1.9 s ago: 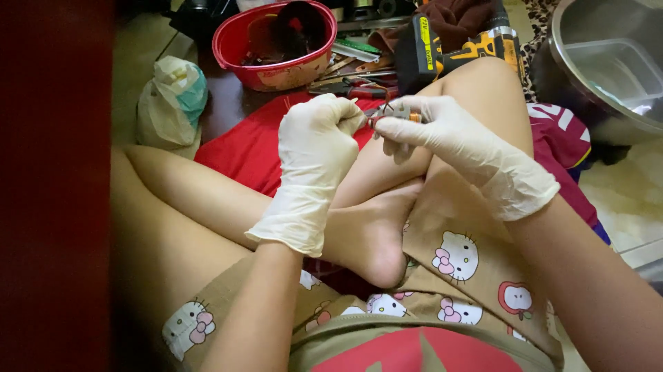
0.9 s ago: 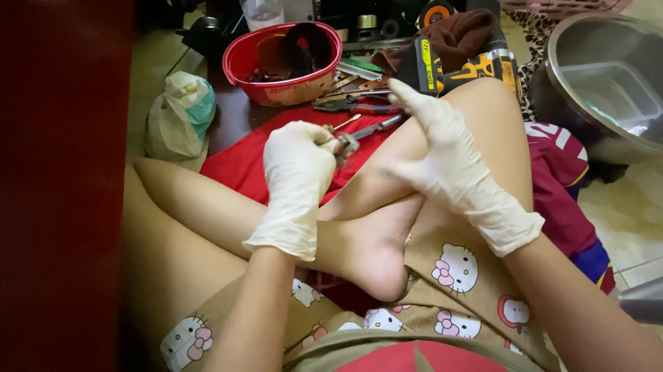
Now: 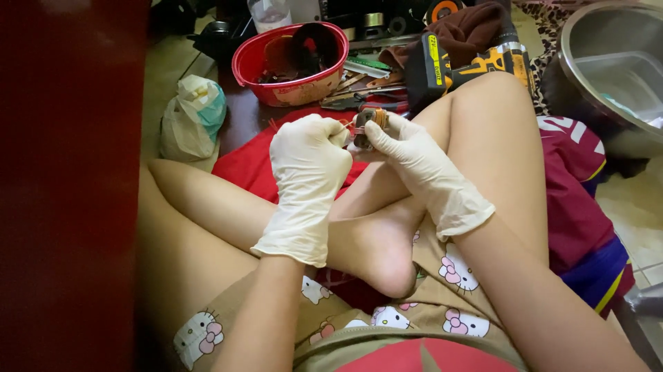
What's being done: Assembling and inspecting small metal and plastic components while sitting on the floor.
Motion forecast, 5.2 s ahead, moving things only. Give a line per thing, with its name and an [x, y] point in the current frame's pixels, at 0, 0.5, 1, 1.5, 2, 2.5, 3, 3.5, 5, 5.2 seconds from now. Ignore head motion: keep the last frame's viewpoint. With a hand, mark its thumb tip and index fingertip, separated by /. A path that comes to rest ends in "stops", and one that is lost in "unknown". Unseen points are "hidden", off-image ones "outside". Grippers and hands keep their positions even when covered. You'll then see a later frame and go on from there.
small metal coil assembly with red wires: [369, 126] [381, 124] [390, 117] [389, 118] [399, 114] [396, 114] [403, 111] [409, 110] [392, 119] [399, 113]
left hand: [375, 139]/[376, 138] [351, 143]/[353, 139] [356, 143]/[355, 129] [340, 129]/[341, 131] [368, 123]/[355, 104] [375, 129]/[364, 135] [348, 116]/[358, 127] [376, 119]/[374, 125] [364, 122]/[364, 128] [340, 118]/[346, 126]
right hand: [363, 126]/[360, 112] [360, 142]/[371, 104] [381, 120]/[382, 105] [379, 122]/[381, 103] [397, 116]/[394, 103] [394, 113]/[393, 102] [408, 106]/[396, 101] [413, 103]/[407, 101] [381, 126]/[383, 112] [398, 111]/[393, 105]

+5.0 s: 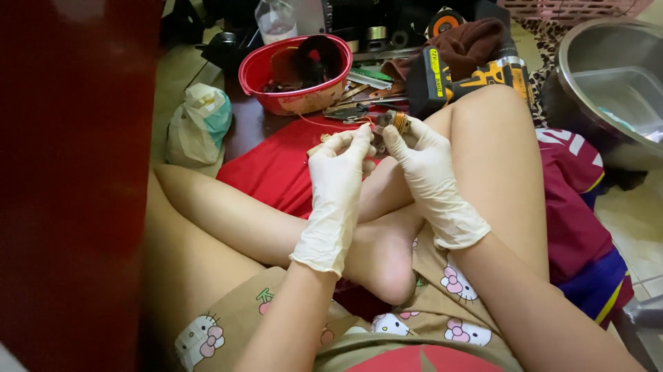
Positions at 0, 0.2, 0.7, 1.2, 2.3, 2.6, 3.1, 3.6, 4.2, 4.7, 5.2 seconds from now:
small metal coil assembly with red wires: [392, 125] [398, 119] [415, 120] [375, 149] [319, 134] [325, 138] [334, 137] [335, 146] [338, 143] [344, 147] [350, 152]
left hand: [364, 128]/[365, 134] [341, 124]/[347, 132] [389, 171]/[347, 118] [395, 177]/[376, 121] [355, 152]/[323, 110] [352, 156]/[328, 117] [363, 162]/[341, 125] [357, 166]/[342, 148] [347, 164]/[346, 112] [355, 177]/[352, 114] [373, 193]/[359, 128]
right hand: [381, 131]/[383, 118] [398, 117]/[393, 111] [431, 101]/[410, 111] [384, 133]/[367, 133] [340, 134]/[345, 139] [343, 164]/[346, 156] [362, 145]/[366, 146] [355, 154]/[357, 148] [348, 159]/[350, 175] [362, 160]/[352, 168] [366, 171]/[363, 183]

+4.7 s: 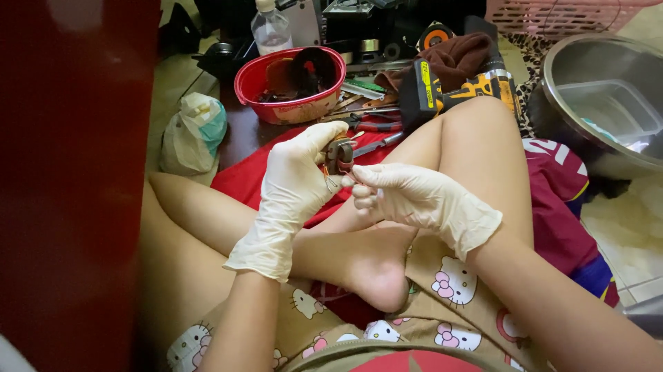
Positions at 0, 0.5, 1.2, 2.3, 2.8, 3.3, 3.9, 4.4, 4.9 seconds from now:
left hand: [351, 184]/[348, 124] [369, 200]/[355, 137] [356, 184]/[342, 135] [345, 175]/[333, 137] [357, 170]/[330, 143] [347, 172]/[341, 134] [307, 121]/[345, 141] [310, 113]/[341, 143] [313, 119]/[337, 122]
right hand: [358, 168]/[348, 176] [362, 179]/[358, 191] [359, 173]/[360, 175] [346, 170]/[349, 171] [353, 173]/[356, 175] [363, 171]/[364, 172] [367, 156]/[362, 170] [362, 153]/[362, 169] [352, 171]/[352, 177]

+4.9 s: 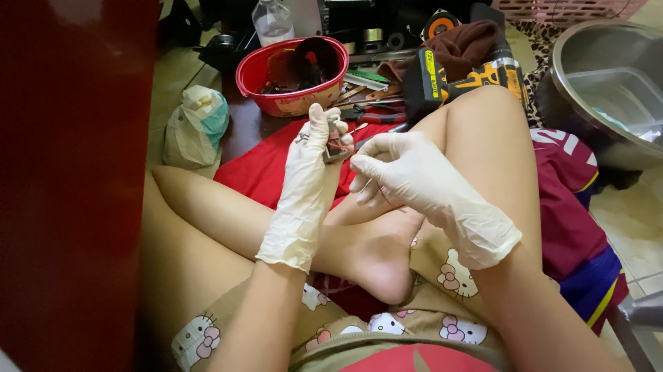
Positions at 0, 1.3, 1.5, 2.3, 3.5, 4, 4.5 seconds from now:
small metal coil assembly with red wires: [336, 145] [337, 147] [337, 145] [351, 144] [340, 141] [345, 137] [340, 140]
left hand: [314, 107]/[338, 111] [349, 122]/[345, 114] [350, 123]/[344, 117] [346, 117]/[354, 115] [341, 125]/[347, 116] [354, 120]/[357, 114] [364, 131]/[355, 116]
right hand: [354, 161]/[354, 167] [360, 152]/[362, 162] [356, 156]/[355, 166] [349, 168]/[350, 172] [354, 147]/[357, 161] [346, 154]/[356, 168] [353, 155]/[356, 177]

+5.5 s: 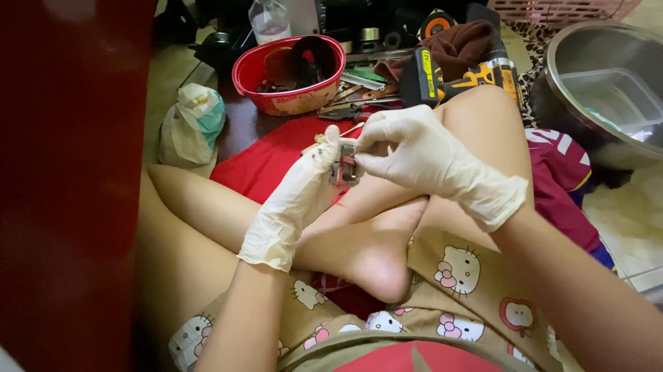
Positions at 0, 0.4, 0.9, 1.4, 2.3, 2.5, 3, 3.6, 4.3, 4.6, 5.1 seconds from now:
small metal coil assembly with red wires: [345, 165] [354, 154] [347, 169] [349, 173] [349, 174] [347, 174] [343, 177] [345, 172] [325, 170] [322, 174] [341, 172]
left hand: [342, 134]/[348, 135] [345, 127]/[354, 132] [345, 140]/[349, 146] [351, 147]/[355, 160] [351, 146]/[348, 152] [349, 146]/[352, 157] [349, 148]/[353, 157] [318, 131]/[361, 152] [290, 129]/[343, 155] [282, 131]/[340, 162] [296, 123]/[349, 162]
right hand: [361, 158]/[368, 160] [366, 143]/[366, 138] [362, 163]/[367, 154] [362, 170]/[368, 175] [371, 153]/[366, 130] [358, 158]/[357, 151] [368, 151]/[369, 139] [398, 123]/[401, 129] [358, 150]/[362, 129] [345, 171]/[351, 167] [351, 170]/[357, 175]

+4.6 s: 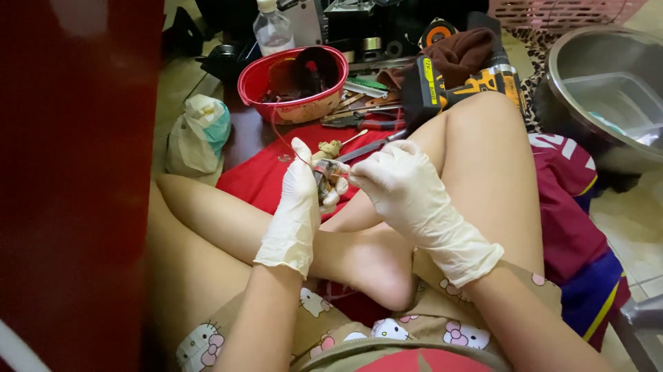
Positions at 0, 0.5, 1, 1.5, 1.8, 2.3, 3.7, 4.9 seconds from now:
small metal coil assembly with red wires: [326, 180] [344, 178] [321, 176] [330, 176] [331, 169] [346, 173] [355, 187] [367, 176]
left hand: [287, 138]/[344, 167] [300, 130]/[353, 168] [290, 127]/[339, 158] [354, 167]/[344, 158] [362, 185]/[350, 157] [377, 176]/[364, 166] [391, 206]/[380, 190] [377, 196]/[367, 184]
right hand: [348, 176]/[355, 173] [354, 176]/[361, 181] [392, 183]/[389, 179] [371, 204]/[366, 202] [375, 187]/[366, 195] [380, 187]/[371, 176] [357, 198]/[361, 217] [393, 158]/[381, 180]

